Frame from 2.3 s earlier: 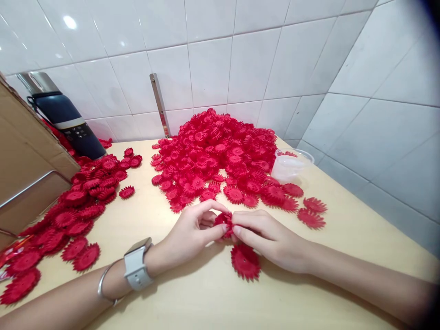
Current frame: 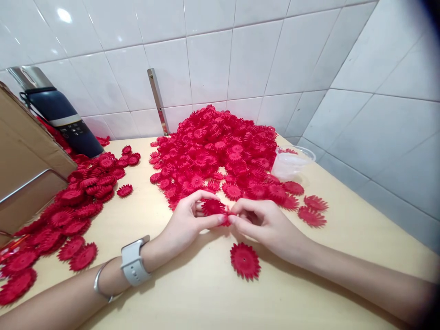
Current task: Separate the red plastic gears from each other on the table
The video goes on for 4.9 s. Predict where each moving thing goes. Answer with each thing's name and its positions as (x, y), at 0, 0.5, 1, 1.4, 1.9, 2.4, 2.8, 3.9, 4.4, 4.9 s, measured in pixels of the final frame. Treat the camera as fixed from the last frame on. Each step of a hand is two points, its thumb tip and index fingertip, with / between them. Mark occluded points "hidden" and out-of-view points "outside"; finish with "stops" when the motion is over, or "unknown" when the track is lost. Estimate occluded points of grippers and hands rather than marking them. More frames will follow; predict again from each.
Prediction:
small stack of red plastic gears: (215, 210) (225, 210) (228, 211) (229, 211) (234, 216) (218, 204) (211, 199) (227, 221) (227, 220) (227, 215)
left hand: (227, 216)/(222, 202) (232, 222)/(236, 199) (232, 224)/(240, 199) (236, 224)/(246, 209) (223, 218)/(232, 222) (205, 206)/(208, 215) (196, 199)/(198, 211) (219, 215)/(229, 219) (221, 218)/(230, 220) (221, 219)/(229, 220)
right hand: (230, 214)/(238, 221) (226, 225)/(233, 231) (228, 214)/(235, 225) (233, 216)/(236, 223) (242, 227)/(247, 235) (251, 214)/(259, 221) (253, 214)/(261, 220) (228, 216)/(228, 219) (227, 218)/(228, 224) (230, 222)/(231, 227)

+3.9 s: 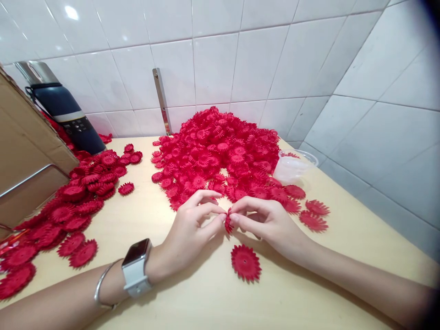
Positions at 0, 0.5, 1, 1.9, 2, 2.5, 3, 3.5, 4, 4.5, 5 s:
small stack of red plastic gears: (229, 222) (229, 221) (229, 216) (230, 214) (231, 214) (221, 206) (212, 197) (207, 200) hidden hidden hidden
thick stack of red plastic gears: (245, 263) (245, 263) (245, 263) (245, 263) (245, 263) (245, 263) (245, 263) (245, 263) (236, 222) (231, 212) (232, 216)
left hand: (221, 216)/(231, 220) (222, 219)/(232, 221) (223, 220)/(231, 221) (226, 221)/(232, 223) (229, 223)/(233, 224) (217, 209)/(220, 218) (208, 201)/(211, 210) (202, 194)/(206, 192) (225, 207)/(229, 201) (234, 224)/(233, 205) (236, 228)/(236, 207)
right hand: (230, 217)/(230, 220) (229, 219)/(230, 225) (232, 223)/(233, 229) (233, 218)/(233, 222) (233, 218)/(234, 224) (246, 210)/(246, 210) (253, 201)/(257, 203) (238, 229)/(228, 209) (242, 210)/(236, 200) (240, 212)/(242, 213) (232, 217)/(238, 224)

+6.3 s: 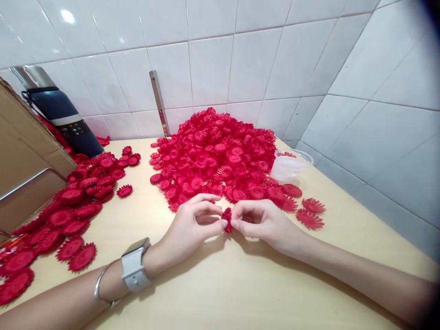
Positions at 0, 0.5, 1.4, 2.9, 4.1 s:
left hand: (224, 222)/(226, 221) (212, 209)/(215, 216) (223, 221)/(219, 224) (216, 225)/(207, 228) (228, 222)/(233, 226)
right hand: (232, 227)/(235, 230) (244, 235)/(243, 234) (225, 224)/(239, 227) (253, 201)/(264, 209) (233, 220)/(235, 234)

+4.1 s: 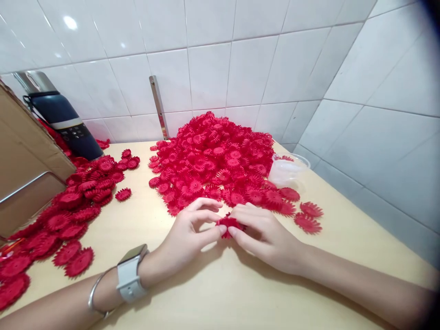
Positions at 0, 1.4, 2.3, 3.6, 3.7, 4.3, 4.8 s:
thick stack of red plastic gears: (229, 226) (234, 224) (230, 221) (227, 223) (229, 227) (219, 220) (204, 231)
left hand: (226, 227)/(231, 230) (201, 198)/(200, 183) (228, 225)/(237, 212) (231, 235)/(239, 219) (228, 236)/(237, 217) (214, 230)/(221, 211) (209, 230)/(216, 212)
right hand: (231, 224)/(233, 238) (238, 205)/(239, 183) (233, 230)/(231, 234) (237, 222)/(237, 230) (239, 216)/(240, 222) (245, 204)/(247, 211) (251, 195)/(252, 202)

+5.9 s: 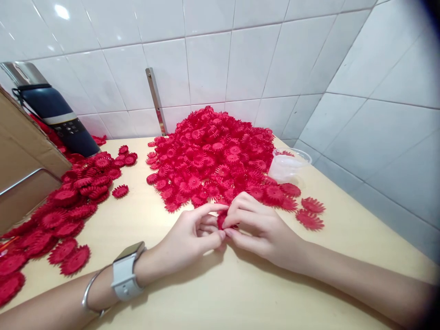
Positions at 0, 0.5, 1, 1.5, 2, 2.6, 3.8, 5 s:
thick stack of red plastic gears: (223, 222) (225, 220) (224, 215) (225, 224) (225, 214) (223, 213) (230, 231) (233, 225)
left hand: (225, 240)/(235, 209) (216, 234)/(227, 205) (220, 225)/(226, 209) (225, 237)/(235, 216) (218, 222)/(222, 206) (221, 214)/(218, 223) (216, 242)/(218, 255) (228, 234)/(213, 244)
right hand: (228, 229)/(228, 237) (243, 199)/(245, 207) (233, 216)/(241, 222) (232, 227)/(240, 236) (236, 205)/(242, 214) (234, 211)/(237, 220) (247, 231)/(251, 255) (239, 232)/(254, 252)

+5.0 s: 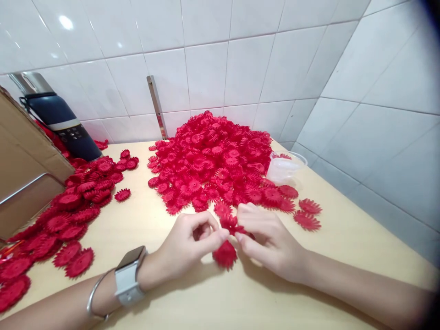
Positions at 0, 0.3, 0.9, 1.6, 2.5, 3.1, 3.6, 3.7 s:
left hand: (228, 235)/(214, 245) (228, 235)/(227, 241) (224, 223)/(224, 221) (227, 228)/(228, 220) (224, 223)/(227, 232) (223, 229)/(231, 243) (225, 233)/(229, 244) (224, 234)/(229, 244)
right hand: (238, 233)/(253, 252) (228, 241)/(234, 257) (232, 219)/(241, 241) (230, 224)/(242, 246) (230, 226)/(234, 233) (226, 227)/(240, 236) (225, 233)/(237, 236) (226, 232)/(237, 236)

